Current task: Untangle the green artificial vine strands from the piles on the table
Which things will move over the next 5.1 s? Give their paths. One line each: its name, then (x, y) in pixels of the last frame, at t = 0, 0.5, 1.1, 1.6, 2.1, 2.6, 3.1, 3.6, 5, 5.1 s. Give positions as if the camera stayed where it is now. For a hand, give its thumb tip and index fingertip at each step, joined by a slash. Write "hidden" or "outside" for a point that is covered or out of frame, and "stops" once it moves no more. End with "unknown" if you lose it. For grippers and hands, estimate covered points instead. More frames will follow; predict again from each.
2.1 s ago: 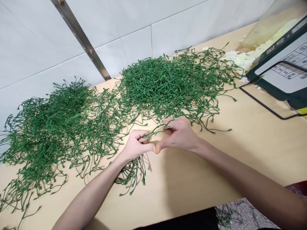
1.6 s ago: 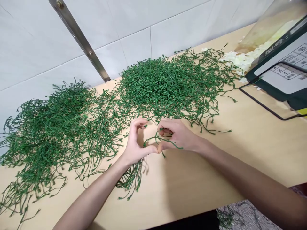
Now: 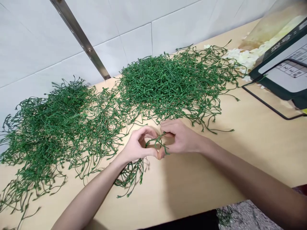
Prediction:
bunch of green artificial vine strands: (136, 161) (137, 163) (139, 164) (131, 159) (119, 157) (103, 156) (103, 148) (91, 124) (135, 154) (135, 156)
left hand: (163, 158)/(155, 138) (165, 153)/(156, 151) (169, 167)/(142, 154) (140, 125)/(143, 136) (126, 114)/(134, 122) (106, 117)/(109, 118) (89, 107)/(85, 105) (87, 110)/(77, 100) (131, 128)/(129, 127) (136, 131)/(134, 133)
right hand: (154, 158)/(173, 139) (158, 155)/(173, 141) (157, 171)/(177, 139) (166, 108)/(165, 103) (145, 145)/(140, 118) (182, 117)/(168, 112) (182, 110)/(184, 92) (175, 89)/(175, 80) (137, 142)/(137, 132) (137, 142)/(138, 133)

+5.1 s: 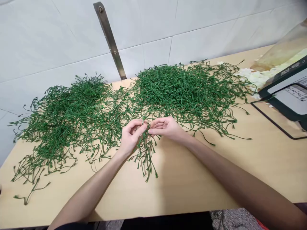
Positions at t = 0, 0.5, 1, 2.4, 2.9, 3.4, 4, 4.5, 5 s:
bunch of green artificial vine strands: (145, 148) (144, 149) (141, 150) (137, 151) (135, 154) (134, 152) (135, 152) (138, 148) (140, 148)
left hand: (148, 126)/(146, 128) (150, 131)/(139, 132) (153, 132)/(142, 133) (158, 140)/(151, 141) (158, 146)/(156, 157) (156, 139)/(149, 152) (156, 144)/(136, 143) (147, 126)/(148, 136) (152, 129)/(153, 129)
right hand: (148, 135)/(149, 129) (150, 132)/(151, 130) (151, 138)/(151, 131) (153, 140)/(155, 143) (156, 145)/(155, 152) (152, 140)/(158, 150) (149, 145)/(171, 135) (159, 114)/(159, 111) (161, 125)/(154, 126)

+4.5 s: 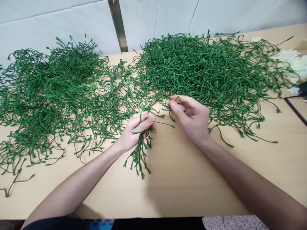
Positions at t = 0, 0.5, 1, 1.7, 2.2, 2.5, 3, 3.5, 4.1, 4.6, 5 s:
left hand: (154, 118)/(154, 131) (160, 123)/(160, 121) (158, 120)/(158, 123) (159, 119)/(158, 122) (161, 123)/(156, 120) (160, 120)/(152, 121) (160, 121)/(152, 122) (161, 120)/(156, 136) (168, 151)/(143, 144) (151, 120)/(147, 132) (153, 117)/(159, 125)
right hand: (171, 103)/(170, 99) (176, 120)/(165, 120) (156, 129)/(154, 130) (157, 125)/(156, 123) (158, 123)/(155, 121) (159, 121)/(154, 118) (159, 122)/(153, 122) (162, 121)/(153, 115) (157, 155)/(176, 135) (181, 104)/(170, 106) (177, 105)/(172, 104)

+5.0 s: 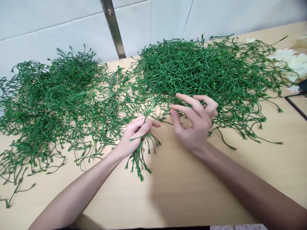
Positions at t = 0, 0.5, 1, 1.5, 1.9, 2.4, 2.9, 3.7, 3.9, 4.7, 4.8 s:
left hand: (152, 122)/(158, 129) (158, 126)/(154, 127) (157, 127)/(154, 125) (157, 129)/(152, 119) (161, 129)/(153, 127) (162, 130)/(151, 128) (161, 129)/(152, 130) (160, 130)/(153, 129) (159, 129)/(153, 128) (162, 130)/(154, 134) (163, 131)/(152, 136)
right hand: (175, 109)/(170, 108) (157, 129)/(156, 125) (153, 137)/(156, 136) (156, 125)/(155, 123) (158, 127)/(155, 127) (158, 133)/(155, 129) (157, 136)/(156, 133) (159, 124)/(155, 126) (159, 126)/(153, 127) (157, 129)/(154, 130) (158, 131)/(155, 132)

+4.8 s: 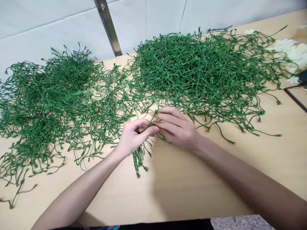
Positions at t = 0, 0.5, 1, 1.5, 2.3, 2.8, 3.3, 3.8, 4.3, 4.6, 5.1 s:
left hand: (162, 128)/(151, 133) (157, 123)/(150, 137) (157, 123)/(149, 135) (160, 125)/(151, 136) (162, 128)/(142, 139) (165, 143)/(144, 148) (166, 162)/(144, 149) (155, 126)/(148, 136) (155, 123)/(149, 123) (154, 120)/(145, 122) (152, 118)/(143, 115)
right hand: (156, 128)/(153, 129) (157, 126)/(150, 125) (156, 129)/(149, 121) (158, 132)/(150, 126) (157, 128)/(150, 126) (159, 146)/(155, 144) (154, 170)/(161, 148) (170, 105)/(170, 113) (162, 121)/(166, 128) (155, 128)/(160, 131) (170, 106)/(169, 108)

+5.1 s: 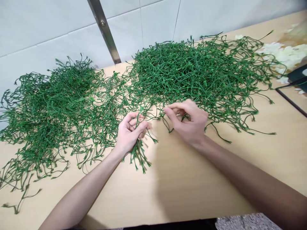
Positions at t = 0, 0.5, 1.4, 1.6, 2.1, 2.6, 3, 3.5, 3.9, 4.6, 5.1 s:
bunch of green artificial vine strands: (139, 146) (138, 144) (141, 146) (141, 147) (141, 148) (142, 149) (142, 150) (139, 152) (138, 154) (139, 154) (137, 149)
left hand: (150, 121)/(141, 119) (146, 118)/(141, 120) (151, 126)/(146, 124) (152, 127)/(146, 124) (151, 125)/(148, 121) (157, 129)/(149, 121) (160, 132)/(149, 122) (164, 141)/(140, 143) (162, 158)/(139, 145) (155, 146)/(140, 146) (158, 140)/(134, 142)
right hand: (166, 109)/(166, 111) (161, 142)/(158, 146) (155, 130)/(147, 128) (155, 130)/(148, 130) (154, 130)/(147, 129) (158, 125)/(147, 124) (156, 131)/(152, 134) (153, 140)/(154, 138) (150, 170)/(146, 146) (150, 164)/(153, 147) (152, 145)/(176, 136)

